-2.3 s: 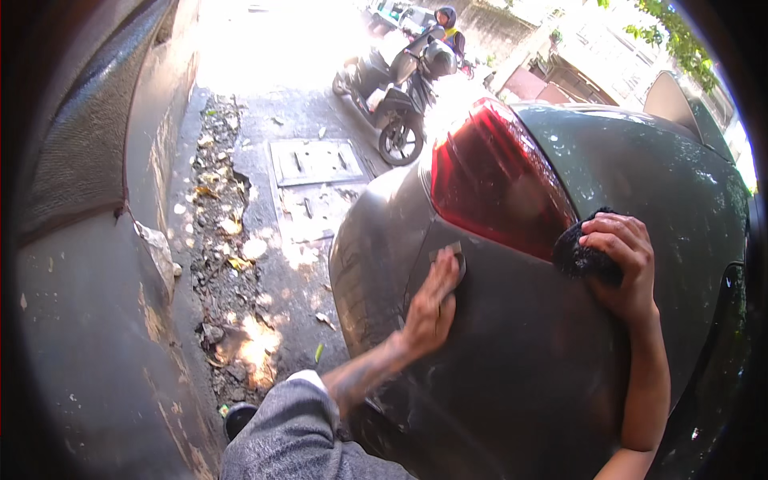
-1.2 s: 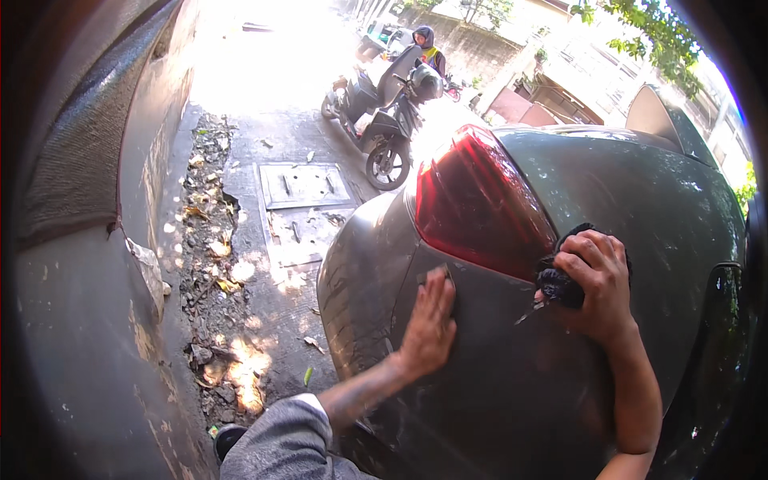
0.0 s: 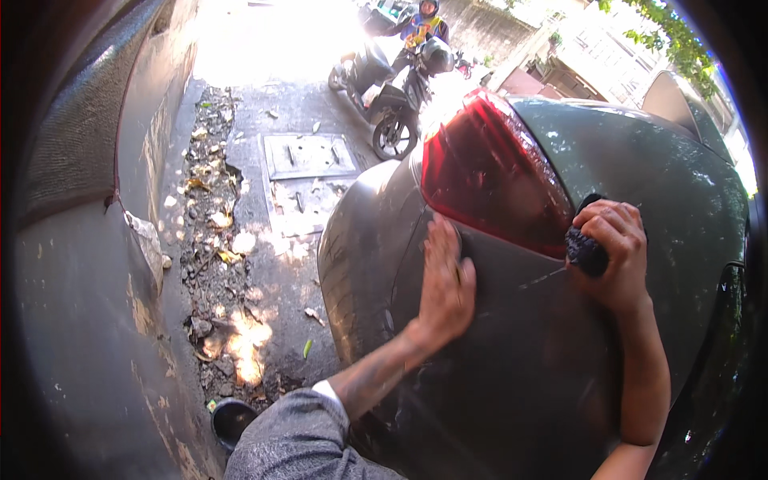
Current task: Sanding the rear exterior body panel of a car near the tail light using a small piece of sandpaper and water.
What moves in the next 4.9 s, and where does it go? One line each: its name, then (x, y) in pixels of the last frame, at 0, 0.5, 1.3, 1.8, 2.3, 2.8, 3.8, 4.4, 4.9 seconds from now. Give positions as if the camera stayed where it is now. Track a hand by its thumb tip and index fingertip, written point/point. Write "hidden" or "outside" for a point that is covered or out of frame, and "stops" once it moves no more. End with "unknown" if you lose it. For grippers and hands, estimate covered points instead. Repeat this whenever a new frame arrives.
small piece of sandpaper: (454, 244) (454, 239) (445, 238) (438, 295) (433, 268) (426, 260) (416, 304) (430, 297) (418, 274)
left hand: (469, 263)/(449, 219) (472, 261)/(459, 219) (452, 262)/(451, 214) (435, 325)/(438, 283) (428, 298)/(433, 257) (424, 289)/(422, 247) (418, 312)/(416, 269) (428, 326)/(425, 284) (419, 303)/(413, 259)

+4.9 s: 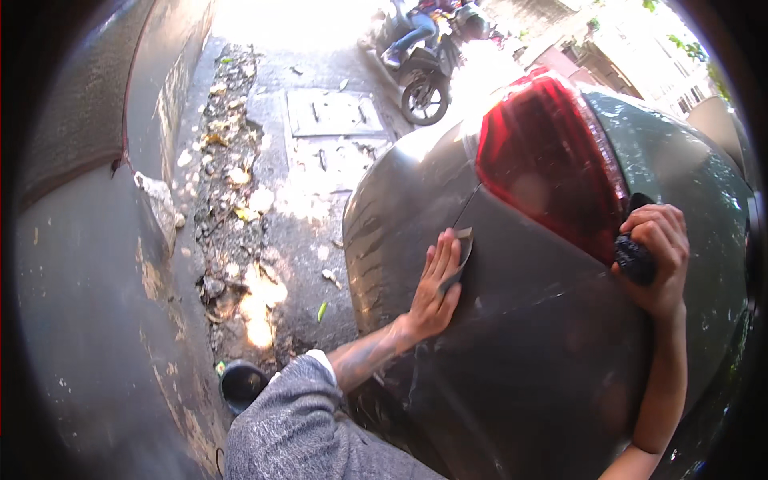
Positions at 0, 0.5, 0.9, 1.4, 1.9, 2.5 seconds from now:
small piece of sandpaper: (458, 253) (463, 250) hidden hidden hidden (500, 287)
dark wet cloth: (634, 252) (627, 241) (629, 245) (622, 249) (619, 256) (618, 255)
left hand: (456, 283)/(455, 237) (462, 279)/(463, 236) (479, 265)/(479, 215) (489, 277)/(494, 230) (505, 298)/(506, 253) (509, 311)/(515, 266)
right hand: (625, 250)/(641, 244) (621, 240)/(624, 214) (625, 241)/(624, 204) (618, 248)/(621, 230) (611, 242)/(622, 239) (613, 247)/(621, 237)

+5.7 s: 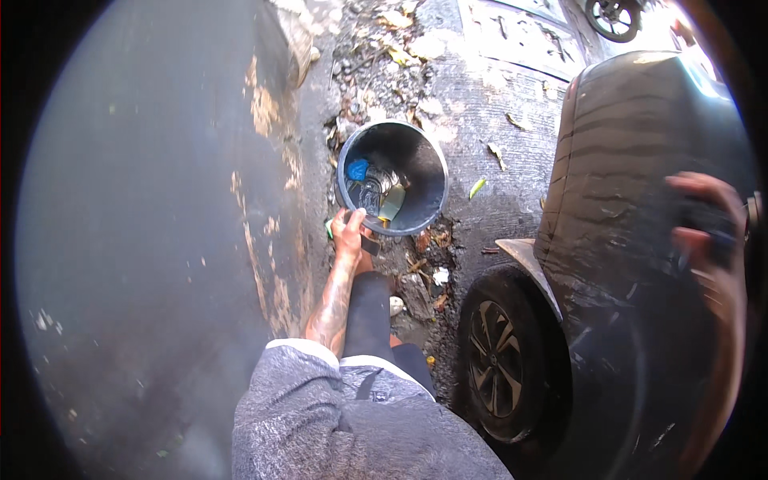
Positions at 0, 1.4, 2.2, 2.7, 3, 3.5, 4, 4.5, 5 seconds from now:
small piece of sandpaper: (367, 245) (378, 97) (291, 108) (511, 138) hidden hidden (739, 311) hidden (739, 285)
dark wet cloth: (708, 230) (427, 79) (404, 58) hidden hidden hidden hidden hidden hidden
black plastic bucket: (392, 178) (402, 77) (383, 87) stops
left hand: (362, 207)/(359, 205) (379, 83)/(378, 86) (313, 106)/(312, 105) (691, 193)/(694, 142) unknown
right hand: (668, 219)/(681, 172) (441, 72)/(429, 76) (425, 79)/(426, 69) unknown

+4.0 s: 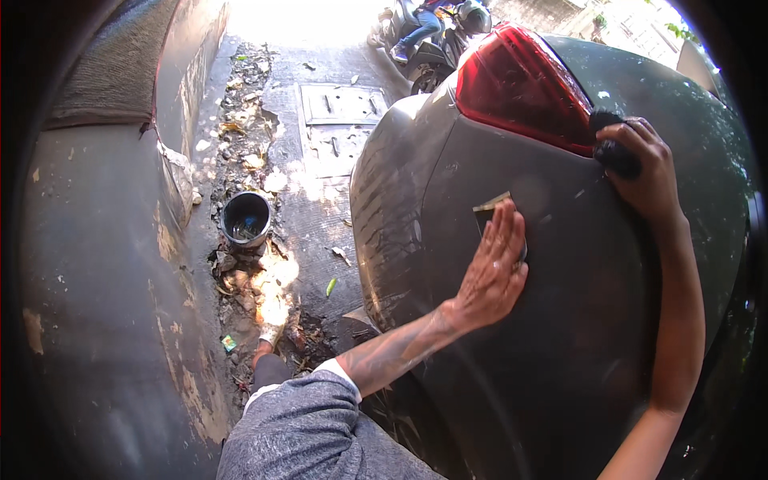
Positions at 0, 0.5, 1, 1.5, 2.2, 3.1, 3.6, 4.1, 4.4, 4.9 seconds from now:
small piece of sandpaper: (494, 221) (486, 179) (485, 208) (481, 182) (222, 370) (216, 342) (199, 310) (231, 244) (272, 204) (495, 205)
dark wet cloth: (614, 150) (599, 119) (560, 163) (574, 132) (437, 171) (318, 319) (280, 229) (263, 197) (325, 144) (609, 161)
left hand: (520, 263)/(519, 209) (520, 231)/(520, 184) (517, 256)/(514, 204) (521, 227)/(520, 176) (218, 362)/(217, 365) (207, 329)/(209, 327) (193, 287)/(195, 287) (230, 234)/(240, 234) (265, 189)/(284, 189) (515, 257)/(518, 201)
right hand: (612, 157)/(614, 134) (592, 120)/(595, 98) (562, 162)/(557, 142) (568, 142)/(571, 114) (418, 211)/(406, 185) (307, 308)/(318, 309) (283, 227)/(286, 220) (266, 210)/(273, 216) (323, 154)/(339, 141) (606, 179)/(620, 158)

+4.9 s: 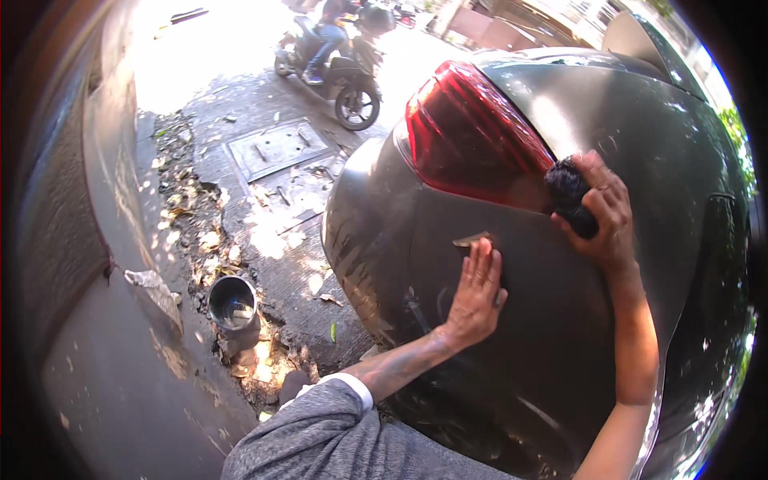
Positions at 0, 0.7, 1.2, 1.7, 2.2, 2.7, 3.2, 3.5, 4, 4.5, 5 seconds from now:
small piece of sandpaper: (474, 252) (449, 223) (482, 259) (458, 230) (452, 248) (454, 254) (450, 240) (452, 256) (434, 236) (434, 253) (474, 263)
dark wet cloth: (570, 196) (584, 157) (501, 171) (573, 160) (573, 158) (571, 155) (561, 172) (611, 217) (607, 214) (612, 210) (582, 208)
left hand: (502, 288)/(494, 246) (482, 247)/(461, 206) (507, 293)/(500, 251) (482, 240)/(456, 203) (479, 269)/(457, 224) (473, 279)/(452, 240) (464, 261)/(447, 219) (461, 262)/(436, 228) (447, 254)/(425, 217) (443, 267)/(429, 228) (489, 281)/(476, 242)
right hand: (569, 210)/(581, 193) (579, 165)/(592, 159) (493, 191)/(489, 179) (562, 161)/(570, 160) (569, 160)/(573, 156) (571, 164)/(557, 151) (563, 186)/(557, 174) (614, 231)/(613, 216) (614, 227)/(610, 212) (618, 226)/(612, 208) (566, 198)/(575, 198)

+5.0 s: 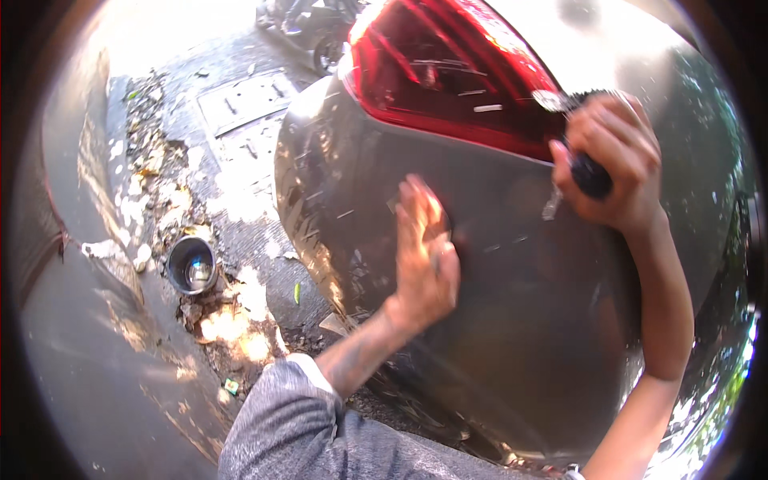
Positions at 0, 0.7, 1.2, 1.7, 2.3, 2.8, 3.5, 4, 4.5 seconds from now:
small piece of sandpaper: (432, 221) (485, 206) (565, 316) hidden hidden (290, 351) (251, 390) (249, 370) (268, 369)
dark wet cloth: (589, 156) (642, 225) (600, 188) (527, 268) (451, 331) (399, 314) (346, 353) (350, 375) (399, 417)
left hand: (452, 246)/(435, 192) (525, 252)/(535, 195) (566, 317)/(585, 274) (346, 371)/(342, 347) (252, 408)/(250, 407) (285, 355)/(284, 352) (248, 394)/(245, 381) (231, 364)/(243, 349) (253, 367)/(261, 337)
right hand: (565, 139)/(580, 140) (627, 226)/(641, 225) (594, 184)/(602, 173) unknown

